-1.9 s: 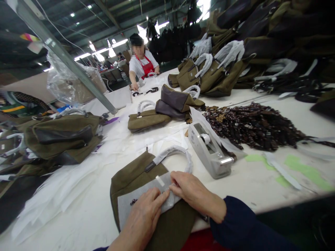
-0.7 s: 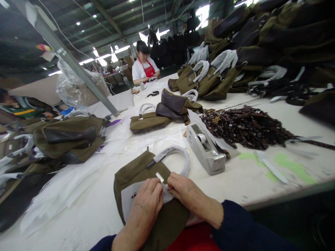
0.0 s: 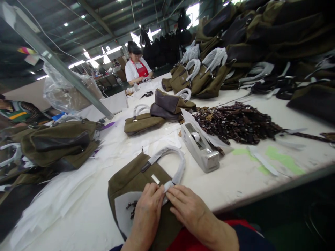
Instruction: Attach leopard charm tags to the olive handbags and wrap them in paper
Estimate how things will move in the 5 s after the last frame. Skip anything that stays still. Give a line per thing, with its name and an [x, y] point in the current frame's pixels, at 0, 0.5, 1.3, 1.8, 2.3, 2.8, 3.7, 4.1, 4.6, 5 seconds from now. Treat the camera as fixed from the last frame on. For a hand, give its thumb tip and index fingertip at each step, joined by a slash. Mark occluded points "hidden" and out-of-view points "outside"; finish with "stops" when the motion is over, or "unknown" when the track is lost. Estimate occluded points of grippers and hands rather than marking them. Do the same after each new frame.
white wrapping paper sheet: [139, 206] [139, 205] [140, 199] [139, 200] [141, 201] [144, 200] [142, 201] [141, 201] [137, 207] [138, 206]
piece of clear tape: hidden hidden hidden hidden hidden hidden hidden [214, 167] [164, 183] [165, 184]
left hand: [162, 193]/[167, 192] [166, 197]/[170, 189] [163, 193]/[169, 185] [163, 191]/[168, 188] [166, 190]/[165, 181] [167, 193]/[169, 191] stops
right hand: [172, 204]/[165, 195] [174, 209]/[166, 192] [179, 204]/[173, 196] [169, 183]/[172, 185] [173, 179]/[174, 180] [178, 184]/[176, 183] [213, 154]/[214, 158] [214, 167]/[216, 172] [163, 182]/[171, 188] [167, 185]/[168, 191]

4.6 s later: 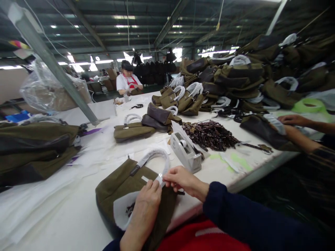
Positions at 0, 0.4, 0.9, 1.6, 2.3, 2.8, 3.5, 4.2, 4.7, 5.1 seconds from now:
white wrapping paper sheet: [134, 204] [134, 205] [134, 204] [130, 202] [131, 199] [142, 193] [138, 204] [139, 204] stops
left hand: [158, 192]/[162, 191] [157, 192]/[161, 190] [157, 191]/[160, 191] [156, 188]/[158, 190] [157, 186]/[158, 188] [149, 189]/[148, 180] [130, 204]/[129, 207] [122, 218]/[130, 218] [131, 225]/[130, 225] [131, 219]/[132, 225]
right hand: [161, 177]/[167, 182] [161, 183]/[163, 187] [158, 186]/[165, 188] [161, 184]/[157, 179] [159, 181]/[161, 181] [162, 181]/[163, 182] [147, 190]/[147, 187] [148, 191]/[146, 191] [148, 193]/[148, 194] [149, 193]/[149, 194]

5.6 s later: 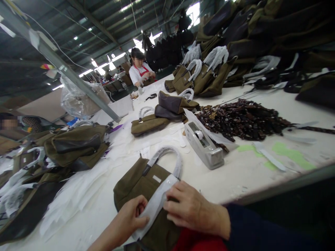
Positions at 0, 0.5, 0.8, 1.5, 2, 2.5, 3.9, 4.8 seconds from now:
olive handbag with wrapped handles: [149, 203] [155, 191] [152, 193] [150, 194] [150, 194] [150, 194] [150, 194] [159, 195]
white wrapping paper sheet: [155, 205] [161, 191] [161, 193] [163, 193] [165, 193] [166, 194] [162, 195] [175, 177]
piece of clear tape: hidden hidden hidden [219, 153] [198, 181] [155, 204] hidden hidden
left hand: [144, 218]/[146, 212] [163, 196]/[155, 195] [163, 198]/[155, 194] [163, 202]/[154, 194] [159, 201]/[151, 194] [156, 202]/[150, 194] [154, 197]/[152, 195] [126, 215]/[124, 204]
right hand: [168, 217]/[167, 209] [185, 186]/[180, 184] [222, 148]/[220, 148] [221, 154]/[224, 159] [197, 179]/[200, 184] [154, 203]/[164, 208] [151, 207]/[159, 208] [185, 186]/[183, 169]

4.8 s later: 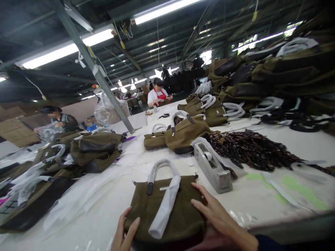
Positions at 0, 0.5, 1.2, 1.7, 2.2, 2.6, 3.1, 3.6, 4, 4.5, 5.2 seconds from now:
olive handbag with wrapped handles: [166, 209] [171, 206] [186, 195] stops
brown cardboard hang tag: hidden hidden hidden [194, 149] [194, 149] [193, 148] [192, 145] [188, 142] [185, 141] [180, 132] [182, 159]
olive handbag with front zipper: [187, 135] [187, 135] [186, 135] [183, 130] [182, 131] [183, 131] [184, 131] [186, 133] stops
right hand: [194, 200]/[192, 184] [207, 190]/[203, 186] [192, 148]/[189, 146] [191, 139]/[188, 132] [191, 137]/[188, 132] [193, 137]/[188, 132] [194, 138]/[189, 133] [201, 157]/[193, 151] [211, 180]/[202, 175] [208, 176]/[202, 174] [181, 183]/[176, 184]

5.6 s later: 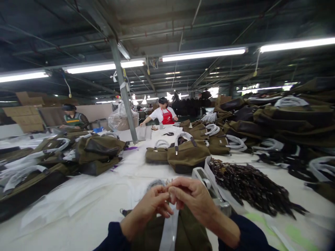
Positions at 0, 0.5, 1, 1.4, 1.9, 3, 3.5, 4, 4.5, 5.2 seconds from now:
brown cardboard hang tag: [175, 190] [169, 219] [165, 219] [162, 216] [156, 207] [155, 189] [151, 209] [145, 236] [151, 234] [156, 224]
left hand: [171, 193]/[171, 196] [127, 204]/[130, 204] [142, 204]/[150, 199] [145, 203]/[148, 205] [139, 200]/[140, 204] [140, 203]/[140, 207] [139, 201]/[140, 205] [141, 204]/[142, 208] [138, 211]/[139, 209] [158, 213]/[161, 213]
right hand: [170, 187]/[168, 193] [155, 201]/[157, 199] [153, 203]/[156, 200] [153, 205]/[152, 206] [146, 203]/[146, 206] [159, 182]/[156, 180] [149, 220]/[150, 216] [142, 207]/[141, 207] [142, 207]/[143, 208] [151, 191]/[153, 194]

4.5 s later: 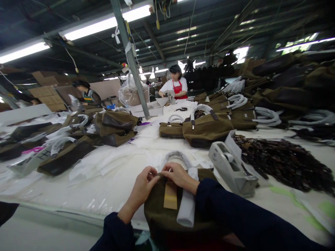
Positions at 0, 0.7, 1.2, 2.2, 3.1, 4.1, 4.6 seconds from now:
brown cardboard hang tag: [171, 195] [175, 188] [174, 188] [163, 188] [162, 187] [167, 189] [169, 191]
left hand: [159, 178]/[159, 176] [177, 180]/[180, 180] [176, 176]/[180, 178] [164, 172]/[164, 174] [166, 174]/[165, 175] [159, 178]/[157, 170] [157, 191]/[153, 181]
right hand: [162, 175]/[163, 175] [169, 162]/[171, 164] [171, 162]/[172, 164] [166, 175]/[167, 177] [168, 175]/[168, 176] [181, 196]/[176, 195] [213, 202]/[205, 199]

